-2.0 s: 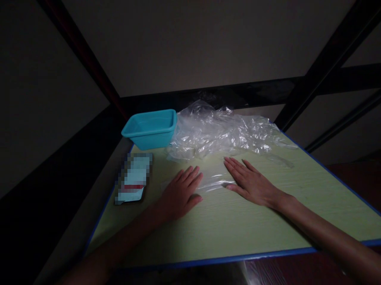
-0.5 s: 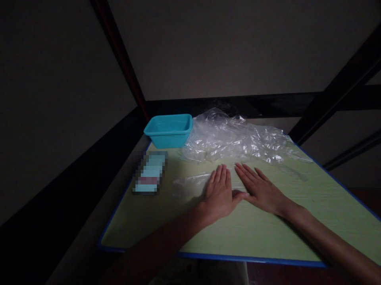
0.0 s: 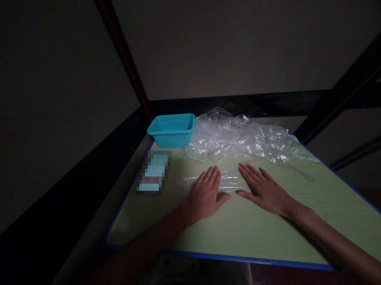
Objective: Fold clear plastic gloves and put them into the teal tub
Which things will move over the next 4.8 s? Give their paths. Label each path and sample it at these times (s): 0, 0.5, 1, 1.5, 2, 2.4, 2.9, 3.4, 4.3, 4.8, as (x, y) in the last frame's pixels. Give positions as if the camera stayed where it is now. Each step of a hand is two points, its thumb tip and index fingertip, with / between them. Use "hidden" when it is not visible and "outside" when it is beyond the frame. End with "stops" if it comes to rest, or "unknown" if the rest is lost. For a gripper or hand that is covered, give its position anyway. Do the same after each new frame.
clear plastic glove: (223, 180) (219, 179) (216, 181) (215, 181) (214, 180) (217, 181) (218, 181) (217, 180) (216, 178) (213, 176)
left hand: (231, 196)/(220, 173) (202, 191)/(199, 172) (184, 174)/(186, 169) (208, 201)/(207, 181) (208, 204)/(205, 181) (206, 204)/(204, 181) unknown
right hand: (238, 194)/(238, 166) (238, 193)/(238, 165) (243, 186)/(244, 160) (213, 194)/(206, 174) (213, 197)/(210, 173) (232, 190)/(232, 168) (239, 187)/(242, 166) (242, 188)/(237, 173) (226, 183)/(221, 185) (240, 177)/(231, 171)

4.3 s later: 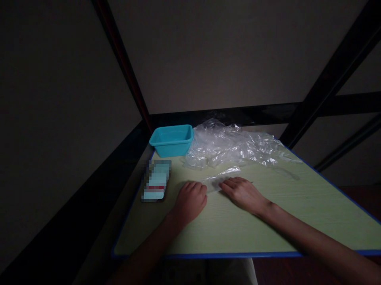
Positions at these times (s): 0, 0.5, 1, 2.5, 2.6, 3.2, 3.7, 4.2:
clear plastic glove: (215, 182) (213, 181) (218, 192) (218, 197) (217, 198) (215, 199) stops
left hand: (204, 195)/(205, 194) (187, 189)/(189, 193) (192, 197)/(190, 199) (208, 220)/(214, 206) (206, 212)/(211, 201) (208, 199)/(210, 184) (209, 197)/(215, 184) (215, 193)/(218, 191)
right hand: (225, 187)/(221, 189) (237, 180)/(229, 175) (239, 174)/(229, 168) unknown

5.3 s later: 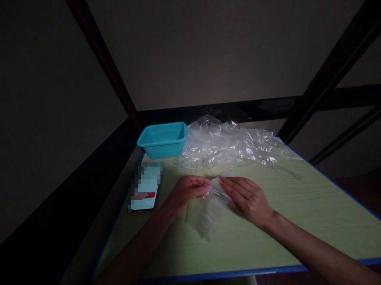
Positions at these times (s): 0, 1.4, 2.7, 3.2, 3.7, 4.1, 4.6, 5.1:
clear plastic glove: (211, 206) (214, 203) (215, 200) (214, 200) (215, 198) (218, 212) (213, 204) (219, 203)
left hand: (210, 190)/(212, 184) (209, 189)/(211, 183) (211, 188)/(209, 189) (211, 192)/(212, 191) (213, 196)/(212, 190) (214, 209)/(213, 200) (200, 187)/(201, 174) (231, 225)/(216, 190)
right hand: (227, 194)/(214, 185) (234, 194)/(220, 185) (218, 177)/(218, 179) (215, 184)/(214, 181) (215, 186)/(213, 180) (219, 186)/(217, 175) (225, 183)/(214, 174) (225, 209)/(216, 183)

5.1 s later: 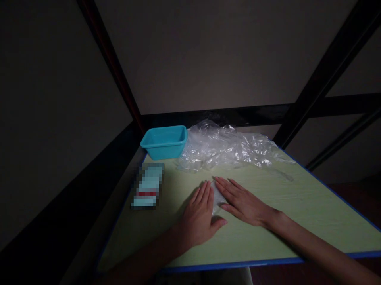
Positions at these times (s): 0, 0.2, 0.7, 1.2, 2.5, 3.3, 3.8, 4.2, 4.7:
clear plastic glove: (215, 201) (215, 201) (215, 201) (214, 202) (215, 203) (210, 204) (208, 203) (207, 200) (208, 196)
left hand: (227, 222)/(213, 189) (225, 222)/(213, 190) (226, 223)/(213, 190) (224, 226)/(212, 189) (232, 229)/(217, 192) (216, 239)/(208, 203) (207, 239)/(205, 206) (201, 229)/(201, 201) (190, 180)/(195, 176)

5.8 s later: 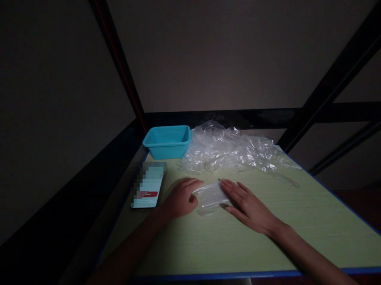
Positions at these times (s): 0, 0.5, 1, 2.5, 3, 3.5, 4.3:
left hand: (192, 197)/(205, 184) (210, 217)/(213, 191) (209, 215)/(214, 193) (190, 185)/(194, 189) (192, 186)/(194, 189) (198, 201)/(203, 204) (199, 209)/(208, 210)

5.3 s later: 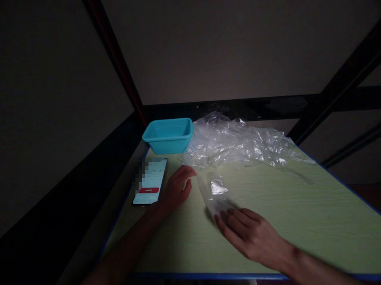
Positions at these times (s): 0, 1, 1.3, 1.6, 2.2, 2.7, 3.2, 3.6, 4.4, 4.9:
clear plastic glove: (217, 198) (219, 205) (218, 206) (217, 204) (217, 202) (217, 194) (216, 189) (216, 187) (217, 187) (214, 190)
left hand: (189, 179)/(198, 177) (202, 199)/(215, 192) (202, 202)/(212, 209) (202, 203)/(212, 207) (207, 208)/(209, 207) (204, 200)/(212, 190) (198, 188)/(201, 177) (225, 232)/(230, 195) (226, 234)/(229, 192) (222, 214)/(215, 183)
right hand: (231, 227)/(213, 220) (238, 231)/(228, 223) (234, 229)/(229, 227) (232, 215)/(223, 211) (230, 210)/(222, 208) (224, 194)/(221, 199) (227, 176)/(219, 169) (231, 176)/(223, 171) (231, 179)/(221, 174) (212, 204)/(211, 179)

